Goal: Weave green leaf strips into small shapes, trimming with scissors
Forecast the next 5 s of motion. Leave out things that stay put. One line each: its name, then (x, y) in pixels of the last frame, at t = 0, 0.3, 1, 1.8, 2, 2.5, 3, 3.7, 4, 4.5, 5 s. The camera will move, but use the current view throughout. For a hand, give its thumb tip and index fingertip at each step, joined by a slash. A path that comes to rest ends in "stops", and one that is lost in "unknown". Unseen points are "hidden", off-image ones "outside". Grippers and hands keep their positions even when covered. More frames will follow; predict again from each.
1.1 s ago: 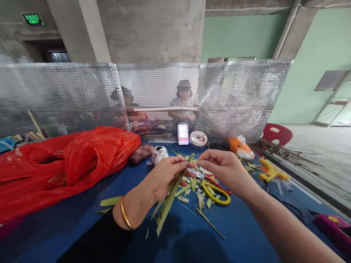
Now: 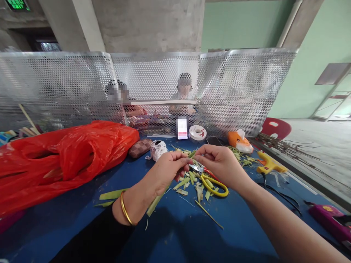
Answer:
bunch of long green leaf strips: (160, 196) (168, 189) (172, 192) (186, 168) (187, 169) (188, 154) (183, 173) (188, 151) (189, 150) (188, 155) (188, 156)
left hand: (192, 160)/(192, 164) (190, 158)/(191, 161) (193, 160)/(194, 161) (193, 167)/(195, 175) (196, 165)/(196, 172) (186, 155)/(188, 162) (192, 167)/(194, 175) (188, 152)/(191, 157) (187, 150)/(190, 155) (185, 154)/(189, 155) (186, 156)/(190, 153)
right hand: (195, 157)/(196, 162) (193, 161)/(195, 165) (194, 160)/(194, 165) (198, 157)/(200, 163) (195, 156)/(199, 162) (194, 161)/(190, 167) (193, 158)/(198, 163) (194, 156)/(191, 160) (194, 157)/(190, 162) stops

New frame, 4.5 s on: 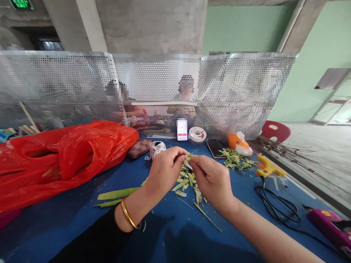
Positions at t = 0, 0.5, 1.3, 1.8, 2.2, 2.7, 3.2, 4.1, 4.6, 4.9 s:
bunch of long green leaf strips: (188, 157) (188, 158) (189, 158) (183, 166) (187, 155) (184, 159) (181, 166) (184, 154) (185, 157) (182, 162)
left hand: (184, 155)/(189, 156) (185, 158)/(189, 155) (184, 158)/(189, 156) (191, 164)/(193, 167) (183, 155)/(186, 155) (184, 156)/(187, 156) (188, 165)/(193, 167) (181, 153)/(184, 154) (182, 157)/(187, 157) (183, 159)/(188, 159)
right hand: (192, 162)/(187, 167) (192, 160)/(189, 165) (192, 163)/(187, 169) (192, 156)/(196, 163) (188, 163)/(187, 169) (190, 165)/(189, 172) (196, 156)/(194, 163) (190, 163)/(188, 171) (186, 170)/(183, 177) (187, 168)/(183, 175)

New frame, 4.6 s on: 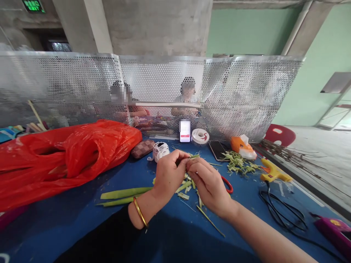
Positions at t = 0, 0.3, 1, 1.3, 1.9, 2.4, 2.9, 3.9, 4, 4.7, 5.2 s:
bunch of long green leaf strips: (189, 159) (186, 164) (166, 190) (162, 214) outside outside outside outside outside outside outside
thin pale tying strand: hidden hidden hidden hidden hidden hidden (191, 203) hidden hidden (188, 202) (191, 216)
left hand: (187, 159)/(191, 158) (188, 161)/(193, 161) (186, 155)/(187, 155) (196, 166)/(193, 166) (195, 206)/(192, 206) (194, 205)/(189, 202) (195, 207)/(190, 205) (189, 216)/(194, 215) (193, 219)/(197, 220) (180, 198)/(182, 197) (190, 216)/(191, 220)
right hand: (191, 172)/(188, 179) (191, 170)/(188, 177) (192, 166)/(194, 176) (199, 173)/(197, 182) (194, 216)/(196, 233) (196, 208)/(195, 216) (191, 201)/(194, 207) (192, 206)/(196, 211) (192, 206)/(197, 212) (189, 207)/(196, 215) (188, 209)/(195, 215)

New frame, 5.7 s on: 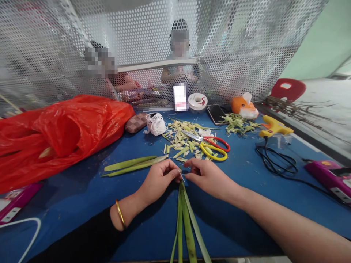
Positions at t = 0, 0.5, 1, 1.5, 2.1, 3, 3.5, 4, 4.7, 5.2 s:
left hand: (182, 170)/(179, 175) (183, 175)/(184, 179) (183, 175)/(186, 183) (182, 172)/(185, 175) (185, 179)/(182, 177) (179, 173)/(180, 173) (181, 174)/(183, 175) (181, 175)/(182, 176) (172, 176)/(171, 179) (175, 174)/(169, 179)
right hand: (186, 176)/(183, 170) (184, 174)/(185, 180) (181, 167)/(179, 167) (186, 175)/(190, 181) (188, 175)/(186, 177) (188, 174)/(182, 172) (189, 173)/(186, 177) (185, 172)/(186, 178) (199, 180)/(199, 188) (183, 170)/(188, 180)

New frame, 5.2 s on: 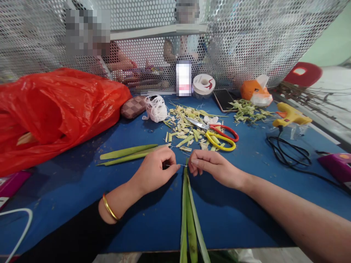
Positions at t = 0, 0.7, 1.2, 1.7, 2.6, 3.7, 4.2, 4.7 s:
bunch of long green leaf strips: (189, 212) (186, 204) (186, 204) (185, 205) (185, 200) (188, 205) (188, 209) (188, 209)
left hand: (178, 164)/(173, 170) (185, 164)/(182, 173) (183, 167)/(181, 175) (182, 168)/(180, 174) (184, 159)/(180, 167) (189, 161)/(187, 169) (188, 172)/(187, 168) (190, 168)/(185, 170)
right hand: (189, 161)/(194, 172) (184, 166)/(191, 175) (184, 168)/(193, 178) (185, 169)/(193, 178) (183, 165)/(189, 173) (183, 167)/(190, 178) (185, 159)/(194, 174) (186, 156)/(192, 170)

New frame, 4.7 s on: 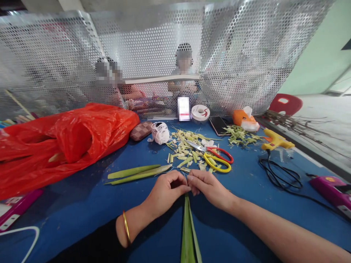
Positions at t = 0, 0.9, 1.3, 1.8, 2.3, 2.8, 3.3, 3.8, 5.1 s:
bunch of long green leaf strips: (188, 228) (189, 231) (188, 233) (188, 235) (187, 232) (187, 232) (186, 224) (187, 222) (187, 226)
left hand: (190, 187)/(186, 190) (188, 183)/(183, 187) (187, 184)/(184, 182) (190, 187)/(189, 189) (188, 180)/(187, 184) (187, 178)/(186, 180) (188, 183)/(184, 182) (180, 185)/(186, 189) (183, 181)/(188, 183)
right hand: (186, 176)/(192, 189) (186, 181)/(192, 191) (190, 176)/(195, 189) (191, 174)/(184, 172) (190, 180)/(192, 186) (190, 178)/(194, 183) (188, 189)/(190, 192) (191, 183)/(183, 181) (196, 182)/(195, 190)

